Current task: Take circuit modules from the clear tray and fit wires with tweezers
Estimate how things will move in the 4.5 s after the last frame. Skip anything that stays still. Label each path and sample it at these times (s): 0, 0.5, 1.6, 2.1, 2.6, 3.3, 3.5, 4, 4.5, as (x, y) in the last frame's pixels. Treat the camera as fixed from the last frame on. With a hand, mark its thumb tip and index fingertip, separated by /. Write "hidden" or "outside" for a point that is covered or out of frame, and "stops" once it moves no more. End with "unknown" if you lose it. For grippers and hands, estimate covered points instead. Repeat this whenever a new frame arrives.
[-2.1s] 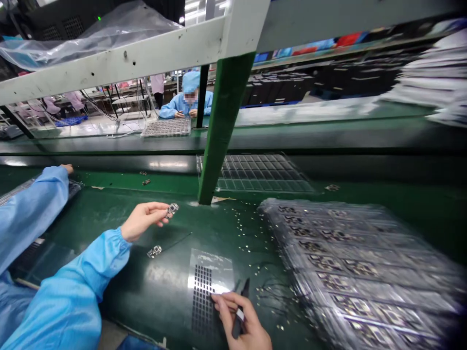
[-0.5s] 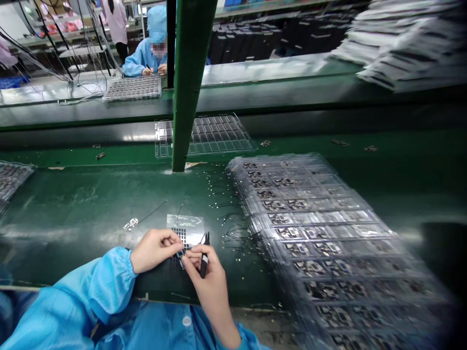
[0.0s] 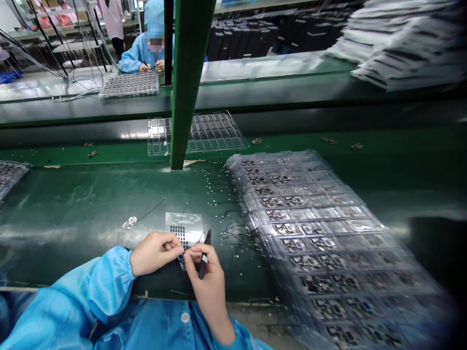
black tweezers: (204, 256) (218, 253) (217, 247) (213, 255) stops
right hand: (187, 253)/(191, 251) (208, 246)/(202, 243) (202, 239)/(206, 247) (199, 248)/(205, 255) (195, 247)/(201, 255) stops

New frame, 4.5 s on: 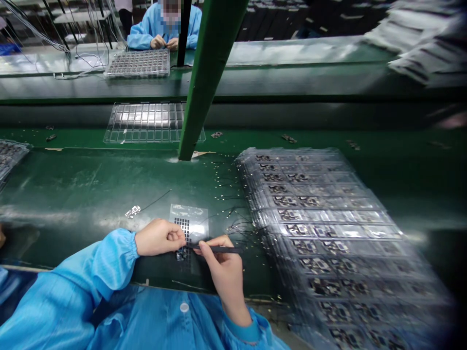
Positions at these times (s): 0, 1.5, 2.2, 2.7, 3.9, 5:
black tweezers: (215, 249) hidden (222, 252) (209, 244) (207, 243) (228, 250)
small circuit module with wire: (181, 254) (144, 168) hidden hidden hidden hidden
small circuit module with wire: (133, 211) (133, 211) (136, 214) (185, 232) (182, 245) (182, 243)
left hand: (182, 243)/(181, 246) (141, 164)/(141, 164) (135, 218)/(139, 207) (184, 238)/(185, 228) (183, 234)/(183, 235) (183, 232)/(182, 235)

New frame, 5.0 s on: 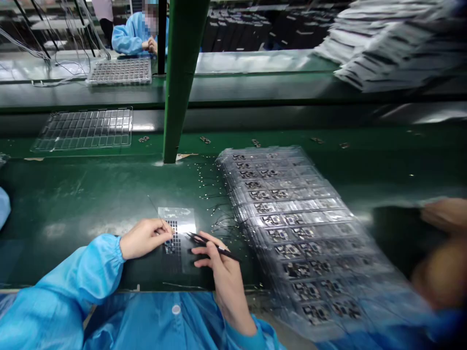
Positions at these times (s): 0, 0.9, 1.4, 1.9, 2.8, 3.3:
small circuit module with wire: (170, 245) (174, 248) (174, 250) stops
left hand: (171, 234)/(171, 237) (176, 239)/(176, 244) (177, 239)/(176, 241) (177, 241)/(174, 243) (179, 244)/(174, 244) (176, 241)/(175, 244)
right hand: (208, 241)/(200, 234) (191, 235)/(196, 244) (201, 239)/(203, 247) (193, 241)/(197, 248) (193, 241)/(196, 249) (195, 242)/(199, 250)

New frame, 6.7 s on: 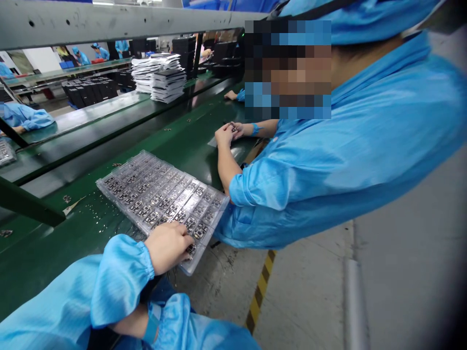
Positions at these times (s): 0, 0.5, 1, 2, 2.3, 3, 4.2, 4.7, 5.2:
black tweezers: hidden hidden (103, 285) (103, 277) (99, 283) (106, 278) (105, 282) (121, 277) (118, 279)
small circuit module with wire: (190, 249) (191, 247) (149, 218) (80, 285) (81, 285) (82, 290) (85, 300) (87, 315) (94, 314)
left hand: (189, 255)/(188, 247) (190, 253)/(192, 244) (145, 221)/(148, 217) (81, 289)/(85, 287) (84, 291)/(89, 292) (79, 287)/(85, 290) (84, 294)/(88, 299) (85, 297)/(86, 305) (93, 298)/(97, 303)

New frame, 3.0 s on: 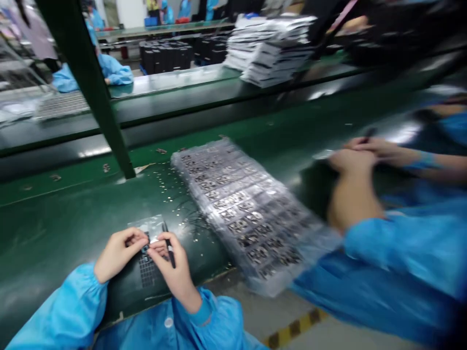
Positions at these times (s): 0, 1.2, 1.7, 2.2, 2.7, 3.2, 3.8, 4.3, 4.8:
black tweezers: (169, 245) (168, 248) (182, 251) (177, 250) stops
small circuit module with wire: (146, 243) (145, 252) (147, 265) stops
left hand: (146, 240)/(146, 243) (146, 247)/(146, 252) (148, 251)/(145, 256) (151, 254)/(150, 258) stops
right hand: (148, 250)/(155, 241) (149, 251)/(155, 244) (175, 246)/(168, 241) (164, 249)/(172, 253) stops

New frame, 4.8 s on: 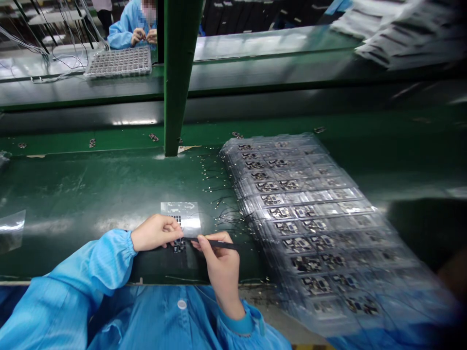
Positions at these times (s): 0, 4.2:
left hand: (184, 236)/(179, 237) (316, 283)/(329, 273)

